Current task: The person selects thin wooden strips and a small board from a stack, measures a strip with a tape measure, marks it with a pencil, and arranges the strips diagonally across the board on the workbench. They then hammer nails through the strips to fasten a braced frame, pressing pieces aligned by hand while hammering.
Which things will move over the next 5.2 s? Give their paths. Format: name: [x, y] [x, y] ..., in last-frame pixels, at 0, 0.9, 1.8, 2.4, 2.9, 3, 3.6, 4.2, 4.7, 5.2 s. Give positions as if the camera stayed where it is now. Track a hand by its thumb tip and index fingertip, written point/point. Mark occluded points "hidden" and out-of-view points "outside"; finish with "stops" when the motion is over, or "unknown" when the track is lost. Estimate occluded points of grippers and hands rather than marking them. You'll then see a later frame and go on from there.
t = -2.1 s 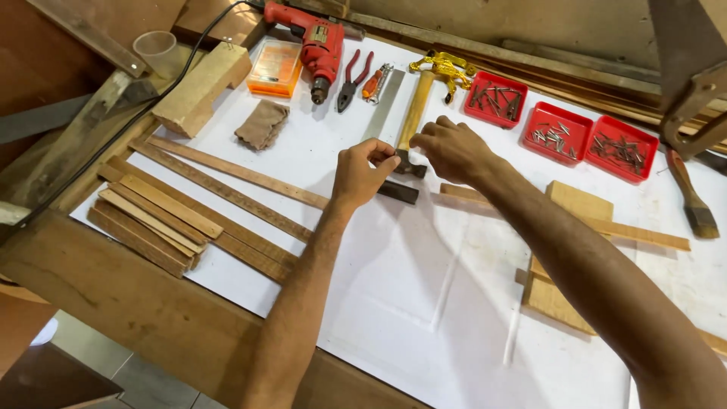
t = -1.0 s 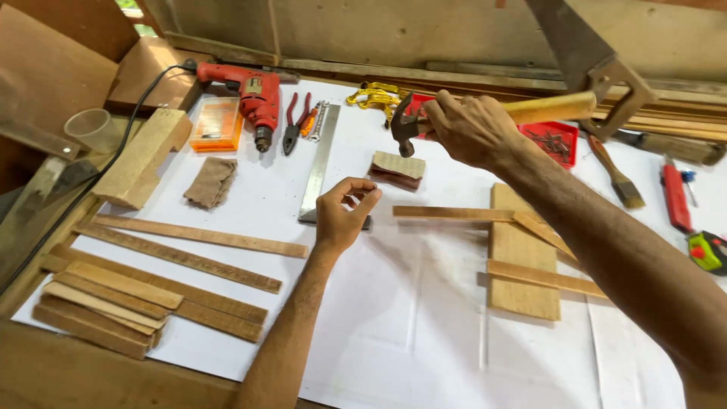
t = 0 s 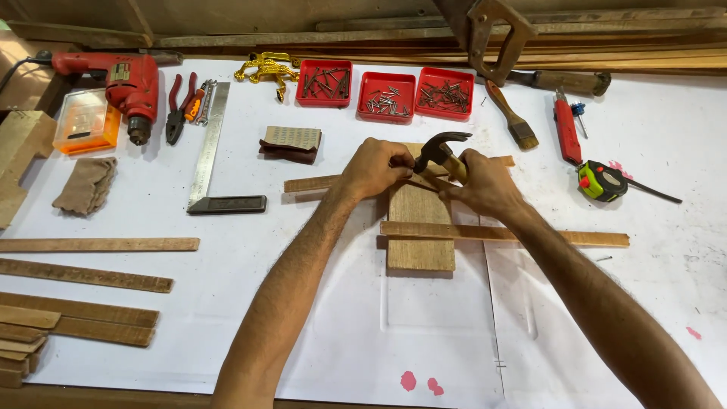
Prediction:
claw hammer with wooden handle: [471, 182] [476, 186] [536, 209] [476, 197] [473, 197] [474, 198] [473, 199] [472, 183] [465, 197] [470, 186]
right hand: [438, 195]/[460, 175] [442, 195]/[464, 176] [500, 197]/[517, 190] [452, 191]/[456, 175] [451, 192]/[454, 177] [451, 192]/[454, 178] [451, 193]/[451, 183] [453, 179]/[457, 174] [447, 185]/[448, 171] [451, 182]/[455, 170]

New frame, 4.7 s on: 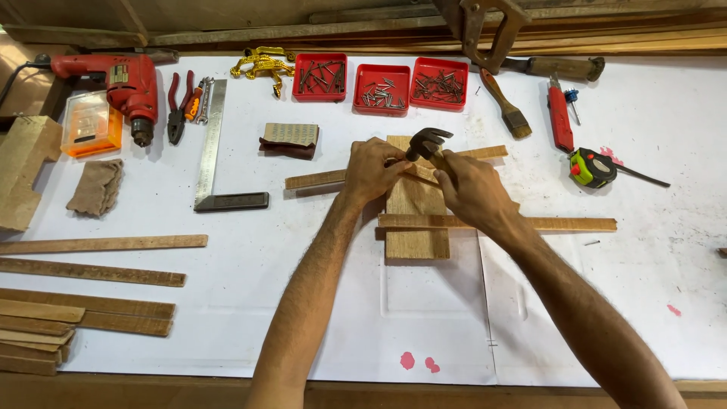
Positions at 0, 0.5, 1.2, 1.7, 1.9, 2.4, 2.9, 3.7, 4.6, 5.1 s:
claw hammer with wooden handle: [459, 182] [463, 171] [459, 178] [466, 171] [459, 184] [515, 176] [513, 167] [505, 166] [487, 168] [484, 164]
long thin wooden strip: [398, 167] [397, 168] [399, 167] [397, 168] [397, 167] [395, 166] [402, 152] [429, 136] stops
short thin wooden strip: [451, 184] [451, 185] [450, 185] [450, 185] [450, 185] [454, 185] [460, 180] [478, 165] [495, 161] [495, 159]
left hand: [412, 166]/[407, 163] [413, 166]/[408, 162] [412, 167]/[407, 162] [411, 167]/[406, 161] [410, 169]/[405, 161] [402, 182]/[399, 151] [408, 158]/[406, 146] [432, 143]/[427, 137] [435, 138]/[438, 144] [436, 135]/[440, 140]
right hand: [440, 171]/[441, 156] [444, 168]/[448, 156] [448, 167]/[452, 158] [450, 171]/[450, 170] [443, 174]/[441, 174] [483, 161]/[489, 147] [488, 154]/[494, 146] [485, 152]/[493, 138] [474, 151]/[474, 150] [475, 145]/[481, 128]

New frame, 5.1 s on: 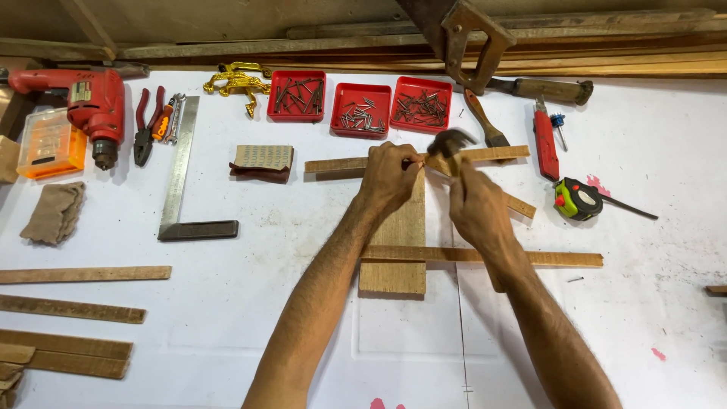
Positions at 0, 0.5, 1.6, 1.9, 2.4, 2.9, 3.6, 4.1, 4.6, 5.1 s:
claw hammer with wooden handle: [468, 193] [469, 191] [469, 192] [467, 193] [468, 192] [467, 199] [469, 199] [512, 215] [565, 243] [545, 233]
long thin wooden strip: [418, 160] [421, 157] [421, 161] [420, 162] [423, 165] [429, 170] [427, 170] [428, 181] [373, 187] [361, 219]
short thin wooden strip: [480, 186] [482, 184] [481, 187] [481, 187] [482, 187] [483, 191] [482, 191] [474, 194] [435, 160] [428, 186]
left hand: [420, 159]/[423, 164] [420, 160]/[422, 162] [421, 161]/[423, 164] [421, 162]/[423, 165] [421, 161]/[425, 160] [424, 163]/[426, 165] [422, 165]/[423, 169] [425, 167]/[423, 158] [371, 161]/[370, 151] [361, 185]/[359, 174]
right hand: [458, 173]/[465, 155] [456, 176]/[457, 165] [458, 175]/[464, 157] [457, 178]/[465, 157] [453, 178]/[456, 167] [454, 179]/[459, 166] [455, 178]/[460, 162] [491, 200]/[499, 176] [531, 223]/[545, 202] [488, 223]/[496, 203]

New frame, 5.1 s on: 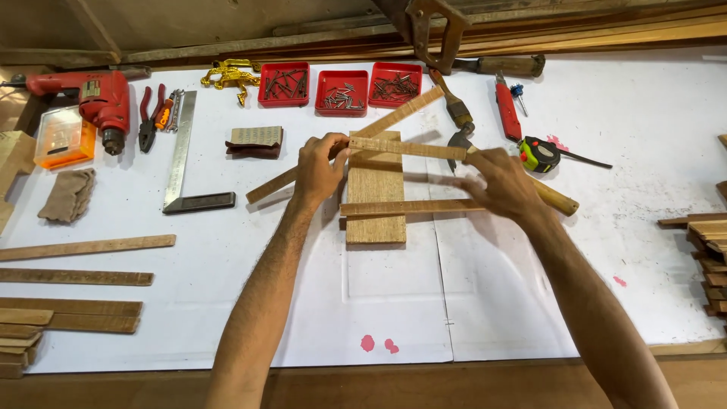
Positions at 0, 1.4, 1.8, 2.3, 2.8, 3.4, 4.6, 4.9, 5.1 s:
long thin wooden strip: [346, 144] [317, 147] stops
short thin wooden strip: [408, 149] [395, 174] [389, 176] [383, 171] [376, 163] stops
long thin wooden strip: [452, 206] [395, 217] [357, 217] [344, 217] [335, 217] [329, 210] [337, 206] stops
left hand: [349, 151]/[347, 141] [369, 230]/[363, 214] [326, 231]/[323, 218] [347, 228]/[343, 209] [338, 227]/[336, 211] [373, 216]/[371, 190] [419, 204]/[410, 180] [418, 205]/[409, 180] [395, 176]/[392, 160]
right hand: [462, 180]/[468, 162] [428, 191]/[434, 179] [424, 184]/[423, 182] [419, 187]/[420, 177] [416, 180]/[415, 173] [419, 209]/[411, 181] [429, 200]/[427, 186] [430, 199]/[427, 185] [428, 177]/[425, 168]

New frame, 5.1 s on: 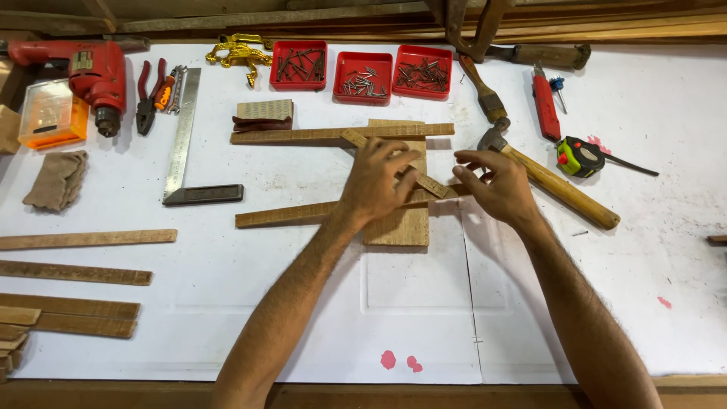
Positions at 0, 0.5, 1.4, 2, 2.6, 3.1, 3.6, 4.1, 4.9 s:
long thin wooden strip: [343, 134] [345, 137] [332, 149] stops
short thin wooden strip: [395, 165] [399, 168] [385, 165] [381, 168] [382, 160] stops
long thin wooden strip: [357, 206] [357, 206] [335, 210] stops
short thin wooden strip: [9, 316] [9, 316] [9, 316] [9, 316] [9, 316] [9, 316] outside outside [326, 182]
left hand: [419, 175]/[416, 157] [344, 149]/[348, 135] [337, 156]/[339, 139] [330, 161]/[328, 133] [179, 232]/[177, 225] outside outside outside [335, 213]/[334, 201]
right hand: [455, 178]/[452, 167] [443, 143]/[453, 122] [421, 179]/[427, 165] [414, 180]/[419, 171] [234, 230]/[229, 216] [63, 304]/[59, 295] [22, 311]/[31, 312] [10, 310]/[3, 302] [373, 227]/[368, 206]

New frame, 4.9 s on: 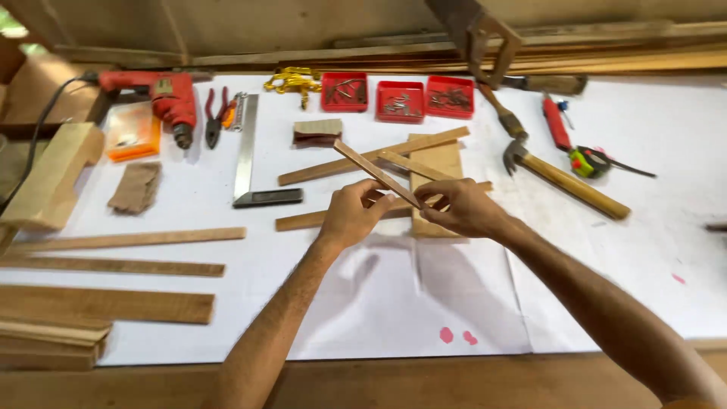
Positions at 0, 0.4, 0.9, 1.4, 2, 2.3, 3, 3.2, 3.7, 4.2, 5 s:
short thin wooden strip: [381, 176] [548, 198] [572, 209] [572, 209] [572, 209] [559, 213] [572, 222] [562, 214] stops
green and black tape measure: [588, 162] [588, 162] [588, 162] [600, 151] [601, 189] [643, 238] [634, 248] [634, 244] [672, 256] [650, 265] [650, 280]
left hand: [394, 198]/[388, 191] [529, 230]/[528, 221] [555, 191]/[553, 184] [564, 165]/[561, 155] [567, 183]/[560, 179] [515, 179]/[511, 177] [559, 210]/[560, 200] [577, 228]/[576, 216] [572, 220]/[572, 213] [575, 227]/[572, 216] [575, 228]/[572, 217]
right hand: [423, 211]/[417, 194] [585, 231]/[580, 223] [593, 178]/[603, 156] [583, 165]/[593, 138] [583, 193]/[579, 178] [618, 228]/[611, 229] [614, 237]/[614, 241] [612, 233]/[612, 239] [649, 252]/[646, 250] [629, 258]/[632, 258] [628, 252]/[633, 255]

